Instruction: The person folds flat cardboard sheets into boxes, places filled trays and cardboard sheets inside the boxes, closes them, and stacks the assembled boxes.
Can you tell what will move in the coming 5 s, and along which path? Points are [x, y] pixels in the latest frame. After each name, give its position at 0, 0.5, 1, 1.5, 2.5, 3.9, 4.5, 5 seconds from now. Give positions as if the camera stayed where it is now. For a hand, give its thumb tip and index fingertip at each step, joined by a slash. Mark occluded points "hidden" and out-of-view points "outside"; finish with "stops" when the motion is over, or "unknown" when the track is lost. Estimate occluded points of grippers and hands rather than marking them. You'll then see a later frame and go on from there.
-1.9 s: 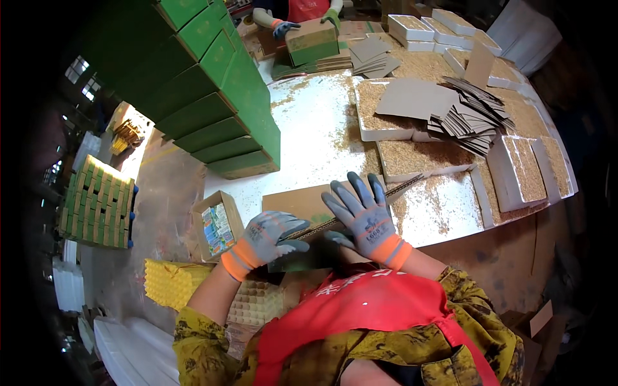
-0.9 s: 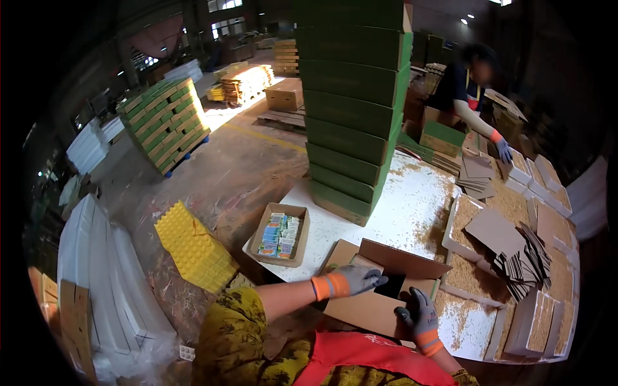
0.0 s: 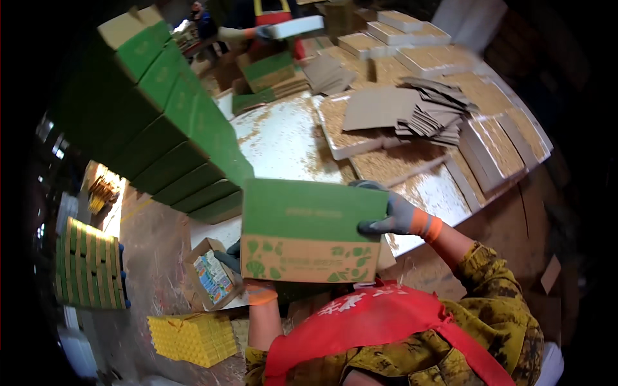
green and brown cardboard box: [311, 232] [315, 249] [311, 247] [317, 242] [333, 243] [325, 243] [330, 243] [333, 230]
white foam tray filled with husks: [494, 150] [494, 150] [500, 155] [479, 165] [320, 243] [293, 266] hidden hidden
grey cardboard sheet: [379, 108] [379, 108] [379, 108] [379, 108] [379, 108] hidden hidden [339, 235]
left hand: [224, 253]/[246, 241] [263, 249]/[259, 243] [262, 248]/[249, 243] [273, 242]/[262, 238] [238, 280]/[231, 281] [278, 265]/[257, 252] [287, 259]/[287, 253] [299, 248]/[284, 242]
right hand: [365, 228]/[358, 193] [443, 207]/[458, 192] [513, 182]/[510, 183] [511, 201]/[500, 192] [370, 239]/[378, 226] [373, 238]/[365, 223] [365, 217]/[352, 206] [368, 212]/[361, 200]

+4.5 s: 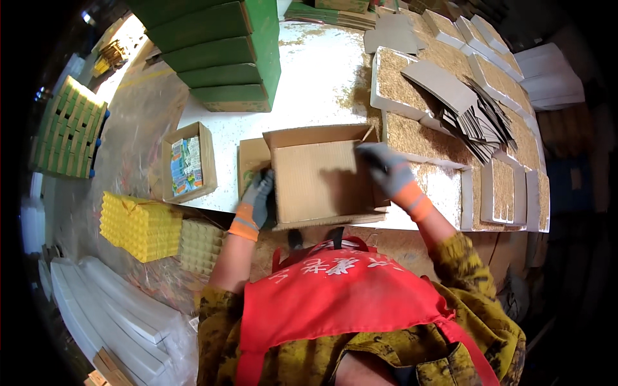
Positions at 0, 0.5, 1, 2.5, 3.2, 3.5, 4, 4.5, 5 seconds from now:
green and brown cardboard box: [323, 178] [333, 166] hidden hidden hidden hidden hidden hidden hidden
tall stack of green boxes: [217, 50] [217, 50] [217, 50] [217, 50] [207, 3] [211, 18] [190, 34] [176, 43] [180, 34]
left hand: [273, 173]/[274, 167] [293, 167]/[278, 154] unknown
right hand: [379, 169]/[372, 152] [383, 167]/[379, 150] outside unknown

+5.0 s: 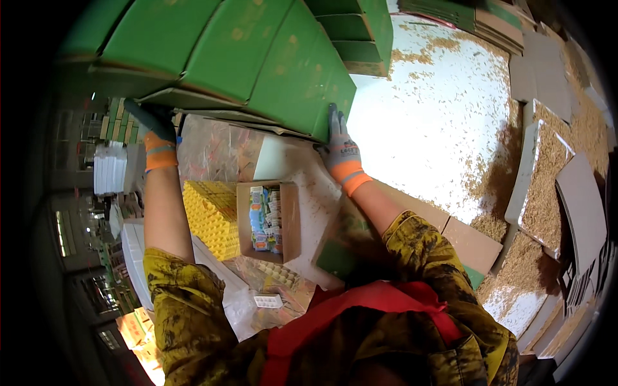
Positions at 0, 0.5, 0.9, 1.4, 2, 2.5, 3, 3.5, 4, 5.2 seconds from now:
green and brown cardboard box: [415, 232] [415, 232] [415, 232] [406, 239] [440, 295] [454, 290] [526, 295] [463, 361] outside [479, 357]
small cardboard box of colourful leaflets: [267, 220] [267, 220] [267, 220] [267, 220] [267, 220] [263, 217] [362, 295] [367, 290] stops
pile of flat green and brown box blanks: [415, 236] [415, 236] [415, 236] [402, 250] [436, 316] [429, 358] stops
left hand: [127, 102]/[144, 85] [141, 100]/[161, 90] [171, 130]/[169, 122] [344, 227]/[329, 202] [392, 296]/[380, 273] [289, 237]/[271, 227] [398, 317]/[385, 301] [461, 358]/[461, 316] outside [399, 308]/[429, 308]
right hand: [320, 147]/[336, 107] [319, 141]/[333, 101] [338, 171]/[350, 134] [459, 281]/[486, 282] [481, 323]/[497, 318] [505, 329]/[513, 319] [517, 363]/[521, 354] outside/[486, 365] [530, 382]/[548, 376] [511, 381]/[520, 369]

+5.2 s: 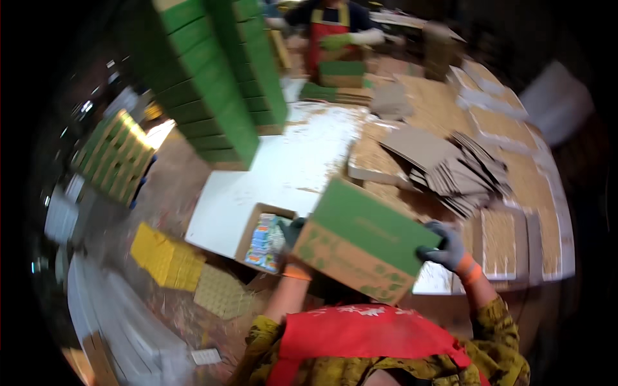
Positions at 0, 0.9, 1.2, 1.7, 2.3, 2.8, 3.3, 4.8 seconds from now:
green and brown cardboard box: [365, 241] [384, 248] [374, 247] [338, 249] [382, 253] stops
white foam tray filled with husks: [497, 244] [501, 242] [497, 263] [399, 255] [378, 257] [378, 257] [378, 257] hidden
grey cardboard sheet: [418, 148] [418, 148] [418, 148] [418, 148] [418, 148] [421, 147] [424, 161] [387, 253]
left hand: [289, 225]/[311, 224] [328, 235]/[326, 221] [328, 235]/[324, 221] [339, 232]/[340, 224] [266, 232]/[257, 230] [267, 227]/[263, 228] [298, 224]/[297, 219] [345, 242]/[331, 233]
right hand: [424, 255]/[422, 241] [501, 263]/[502, 268] [510, 294]/[511, 285] [439, 263]/[453, 236] [412, 221]/[416, 217] [432, 160]/[433, 157] [461, 197]/[455, 178] [399, 271]/[386, 255]

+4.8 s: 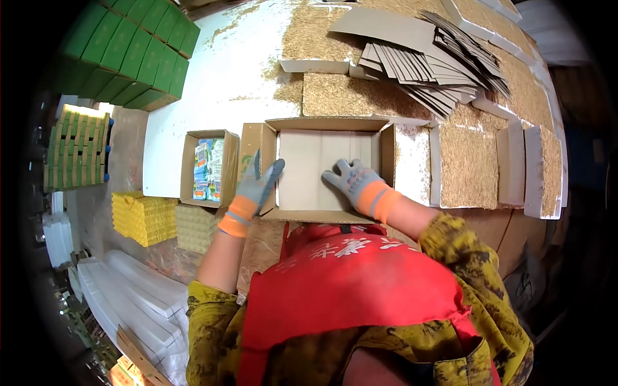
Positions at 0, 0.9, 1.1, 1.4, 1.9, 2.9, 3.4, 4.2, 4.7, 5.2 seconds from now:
green and brown cardboard box: [326, 169] [328, 170] [319, 168] [236, 104] [206, 92] stops
green and brown cardboard box: [251, 145] [251, 145] [251, 145] [251, 145] [251, 145] [335, 184] [284, 210] [276, 202] [310, 181] [310, 174]
grey cardboard sheet: [326, 170] [326, 170] [312, 165] [213, 109] [199, 93] stops
left hand: [271, 165]/[258, 154] [296, 181]/[281, 163] [268, 171]/[270, 155] [238, 172]/[239, 164] [278, 180]/[257, 159] [255, 171]/[254, 144] [262, 170]/[270, 154] [292, 175]/[273, 146] [250, 168]/[239, 146] [251, 147]/[247, 133]
right hand: [348, 190]/[327, 172] [357, 174]/[368, 155] [359, 163]/[363, 144] [282, 87]/[291, 72] [254, 110]/[271, 93] [421, 157]/[449, 134] [333, 218]/[324, 193] [323, 144]/[324, 99] [398, 155]/[394, 134] [377, 226]/[388, 196]

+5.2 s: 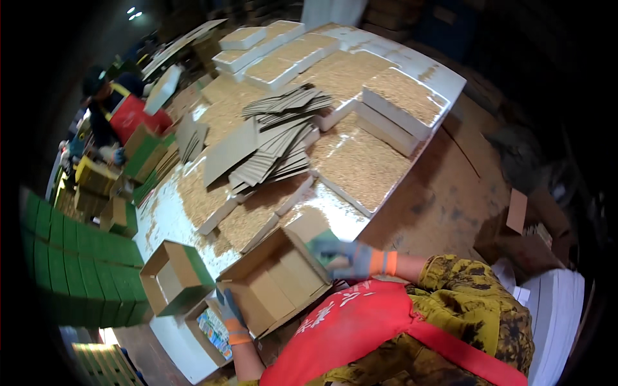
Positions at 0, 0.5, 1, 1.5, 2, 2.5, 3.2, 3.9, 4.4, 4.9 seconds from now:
white foam tray filled with husks: [406, 96] [412, 101] [315, 212] [279, 278] [287, 277] [287, 274] [287, 274] [287, 274] [287, 274] hidden
grey cardboard sheet: [230, 152] [230, 152] [230, 152] [230, 152] [230, 152] [230, 152] [231, 159] [213, 201] [262, 196] [266, 268]
left hand: [230, 293]/[221, 287] [236, 289]/[221, 283] [238, 283]/[233, 280] [232, 286]/[236, 278] [239, 285]/[231, 279] [238, 280]/[227, 274] [214, 345]/[210, 339] [217, 323]/[215, 329] [212, 337]/[212, 338] [242, 312]/[229, 304]
right hand: [333, 271]/[318, 249] [438, 116]/[439, 117] [374, 194]/[361, 175] [307, 263]/[305, 242] [307, 264]/[298, 258] [287, 297]/[265, 299] [241, 152]/[240, 149] [257, 194]/[233, 192] [317, 203]/[304, 192] [303, 273]/[283, 276]

